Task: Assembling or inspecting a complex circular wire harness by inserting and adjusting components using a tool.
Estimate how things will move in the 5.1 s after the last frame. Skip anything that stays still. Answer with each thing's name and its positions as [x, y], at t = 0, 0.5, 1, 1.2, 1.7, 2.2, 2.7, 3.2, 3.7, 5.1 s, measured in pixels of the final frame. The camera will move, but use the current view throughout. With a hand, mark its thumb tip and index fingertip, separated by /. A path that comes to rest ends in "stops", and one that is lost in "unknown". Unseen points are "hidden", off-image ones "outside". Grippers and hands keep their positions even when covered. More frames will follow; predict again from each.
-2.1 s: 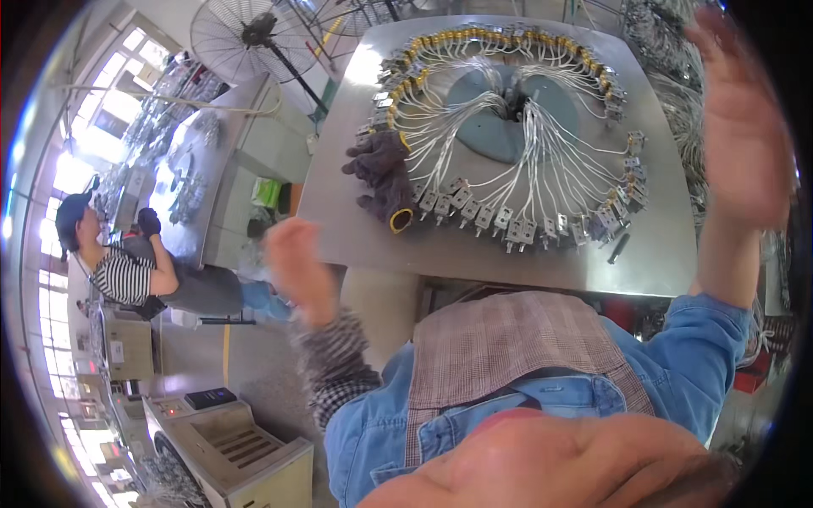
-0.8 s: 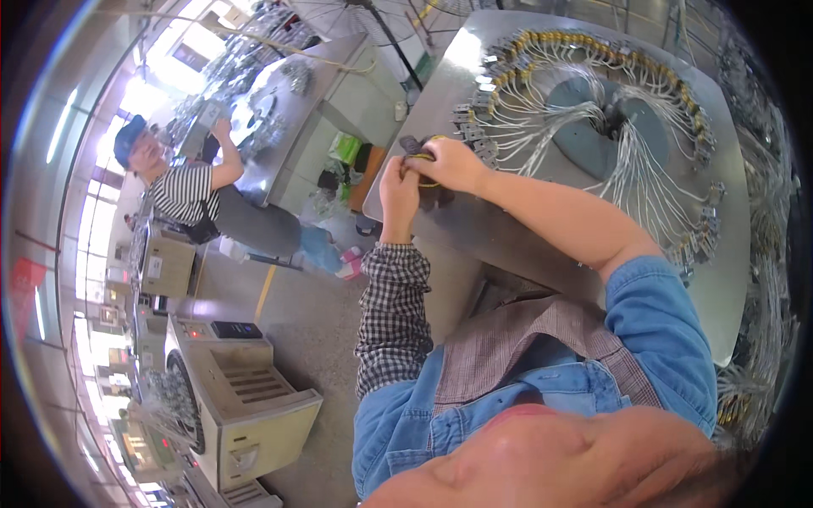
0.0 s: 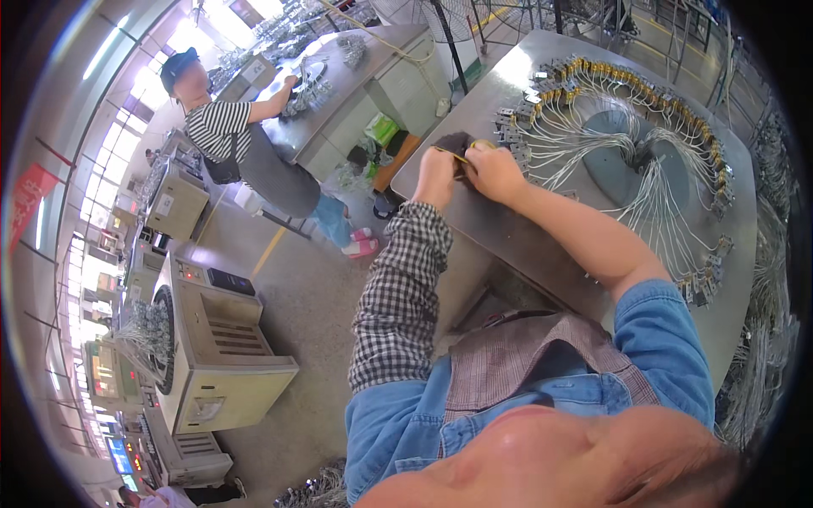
dark knit glove with yellow cuff: [451, 150] [461, 145] [466, 149] [459, 149] [457, 168] hidden hidden hidden hidden hidden
dark knit glove with yellow cuff: [475, 155] [483, 152] [488, 158] [482, 172] [483, 124] [458, 137] [484, 117] [541, 131] hidden hidden
left hand: [457, 152]/[466, 147] [487, 139]/[493, 138] [491, 135]/[496, 133] [480, 129]/[484, 126] [473, 138]/[472, 131] [471, 143]/[468, 131] [511, 170]/[511, 154] [549, 198]/[555, 186] [605, 218]/[614, 209] [709, 324]/[710, 306]
right hand: [464, 165]/[472, 159] [466, 179]/[472, 176] [472, 192]/[477, 189] [473, 198]/[478, 194] [487, 130]/[497, 105] [495, 157]/[483, 144] [470, 93]/[454, 102] [533, 99]/[507, 93] [668, 131]/[659, 109] [696, 325]/[703, 313]

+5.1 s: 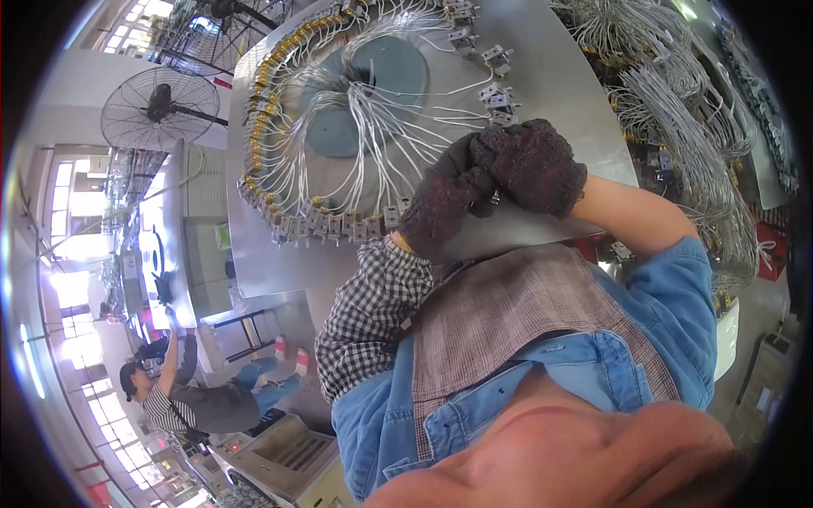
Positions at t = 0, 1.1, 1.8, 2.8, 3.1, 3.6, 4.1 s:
slim metal screwdriver with round cap: hidden [416, 75] [502, 133] [534, 108] [544, 101] [566, 168] [511, 104]
gray metal adjusting driver: [527, 167] [527, 167] [527, 167] [527, 167] [527, 167] [532, 162] [494, 94]
left hand: [489, 170]/[492, 142] [427, 103]/[420, 95] [522, 199]/[508, 166] [466, 206]/[437, 174] [464, 197]/[447, 165] [446, 142]/[440, 132] [478, 139]/[481, 125]
right hand: [492, 175]/[492, 155] [489, 103]/[473, 79] [512, 149]/[477, 125] [496, 182]/[473, 146] [533, 116]/[516, 76] [559, 162]/[549, 150] [503, 99]/[505, 92]

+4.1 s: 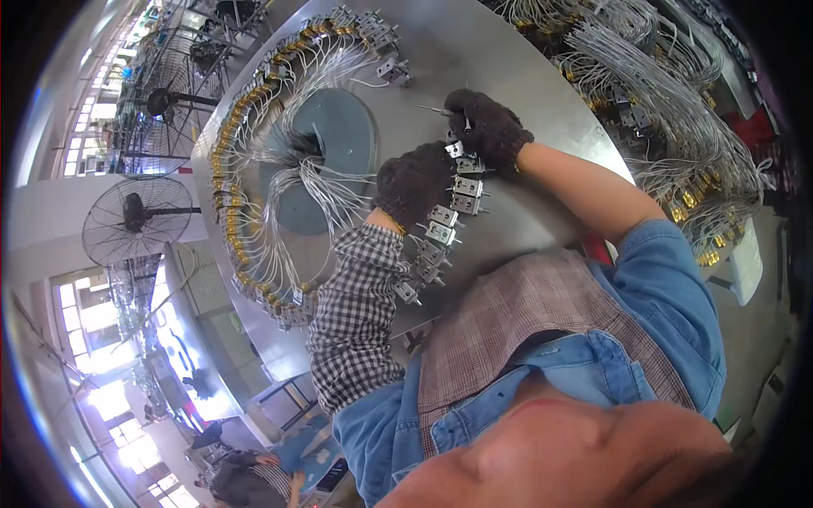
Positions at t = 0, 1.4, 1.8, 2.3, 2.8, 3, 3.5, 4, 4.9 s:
slim metal screwdriver with round cap: [465, 123] [491, 164] [402, 164] [375, 149] [343, 95] [274, 84] [296, 112] [306, 128] [407, 143]
gray metal adjusting driver: [445, 113] [465, 117] [566, 145] [538, 116] [477, 92] [480, 101] [494, 104] [513, 107] [493, 119]
circular bundle of wired metal components: [320, 168] [320, 168] [320, 168] [320, 168] [320, 168] [306, 167] [320, 162] [330, 159] [344, 143]
left hand: [443, 171]/[442, 155] [428, 126]/[472, 136] [398, 176]/[419, 154] [372, 153]/[380, 129] [360, 84]/[354, 77] [287, 85]/[274, 86] [316, 111]/[310, 109] [323, 133]/[326, 120] [400, 143]/[409, 133]
right hand: [454, 122]/[454, 112] [475, 160]/[454, 145] [530, 134]/[518, 108] [530, 117]/[522, 101] [482, 99]/[472, 92] [480, 100]/[472, 90] [505, 99]/[496, 92] [528, 100]/[519, 93] [513, 107]/[503, 100]

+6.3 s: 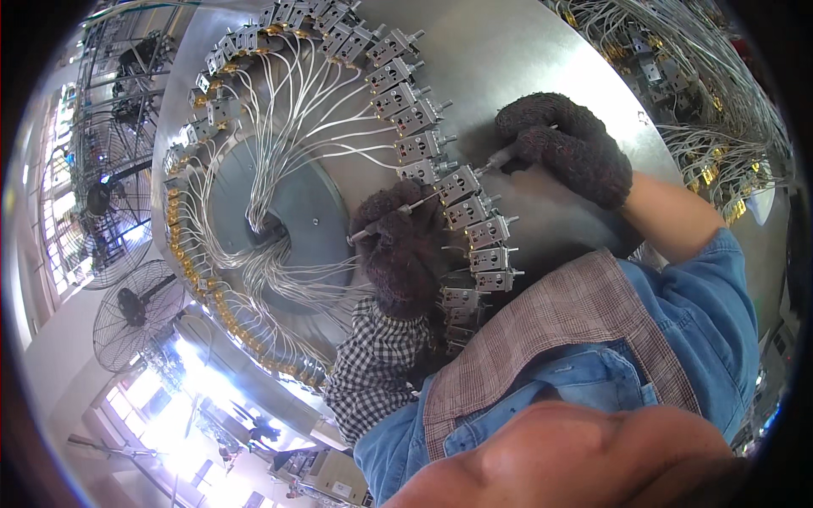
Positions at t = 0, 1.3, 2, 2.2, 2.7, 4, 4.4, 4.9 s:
slim metal screwdriver with round cap: [391, 217] [390, 220] [389, 218] [389, 218] [389, 218] [388, 217] [388, 216] [392, 234]
gray metal adjusting driver: [503, 156] [502, 153] [499, 153] [499, 152] [502, 154] [501, 152] [500, 151] [528, 178]
left hand: [387, 222]/[390, 200] [386, 223]/[397, 198] [392, 221]/[401, 198] [389, 220]/[396, 198] [388, 213]/[398, 196] [395, 216]/[406, 195] [390, 216]/[406, 195] [392, 240]/[401, 216]
right hand: [533, 135]/[507, 121] [510, 113]/[498, 128] [515, 124]/[492, 116] [516, 115]/[493, 112] [513, 116]/[500, 123] [510, 115]/[498, 127] [519, 119]/[494, 106] [549, 154]/[527, 131]

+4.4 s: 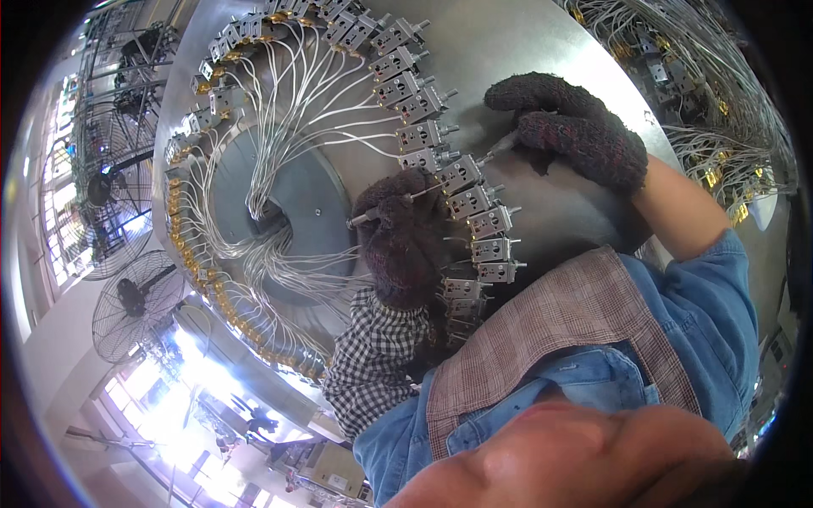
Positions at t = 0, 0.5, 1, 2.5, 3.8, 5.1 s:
slim metal screwdriver with round cap: [391, 206] [395, 224] [400, 226] [399, 224] [400, 224] [417, 246]
gray metal adjusting driver: [506, 144] [533, 172] [526, 176] [516, 176] [515, 176] [534, 203]
left hand: [393, 206]/[410, 185] [395, 231]/[405, 206] [395, 235]/[407, 207] [404, 225]/[418, 196] [400, 242]/[408, 207] [415, 256]/[418, 223]
right hand: [526, 112]/[501, 98] [556, 148]/[533, 125] [541, 166]/[517, 129] [544, 159]/[514, 128] [541, 154]/[513, 125] [548, 208]/[541, 167]

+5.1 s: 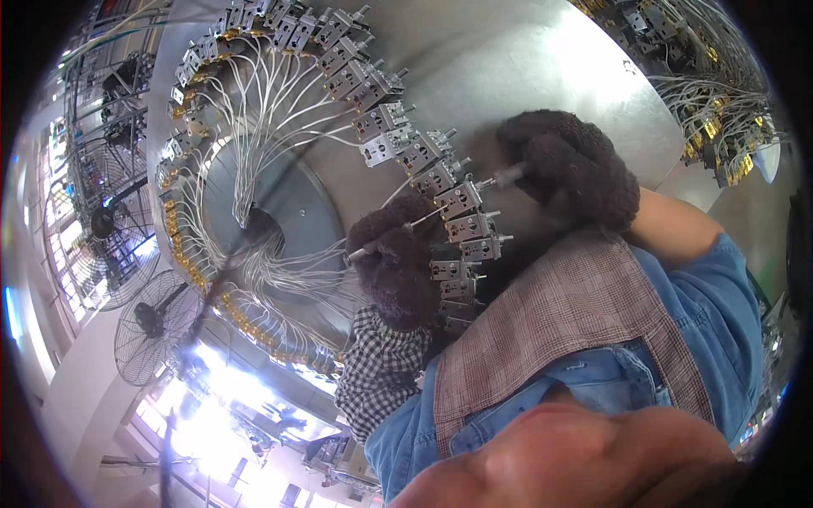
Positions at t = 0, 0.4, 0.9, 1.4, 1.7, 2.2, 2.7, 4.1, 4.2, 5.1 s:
gray metal adjusting driver: [511, 174] [510, 170] [511, 168] [509, 171] [509, 169] [506, 170] [513, 167] [505, 171] [503, 172] [517, 208]
left hand: [390, 245]/[392, 211] [394, 246]/[394, 209] [399, 257]/[392, 209] [389, 249]/[391, 210] [388, 243]/[393, 207] [393, 252]/[385, 214] [386, 233]/[395, 204] [385, 231]/[402, 202] [383, 247]/[395, 207] [395, 249]/[411, 215]
right hand: [528, 178]/[512, 135] [534, 176]/[519, 136] [528, 156]/[509, 140] [535, 153]/[506, 129] [535, 154]/[506, 133] [531, 146]/[505, 132] [536, 154]/[510, 129] [535, 152]/[507, 128] [529, 156]/[504, 139] [543, 213]/[530, 172]

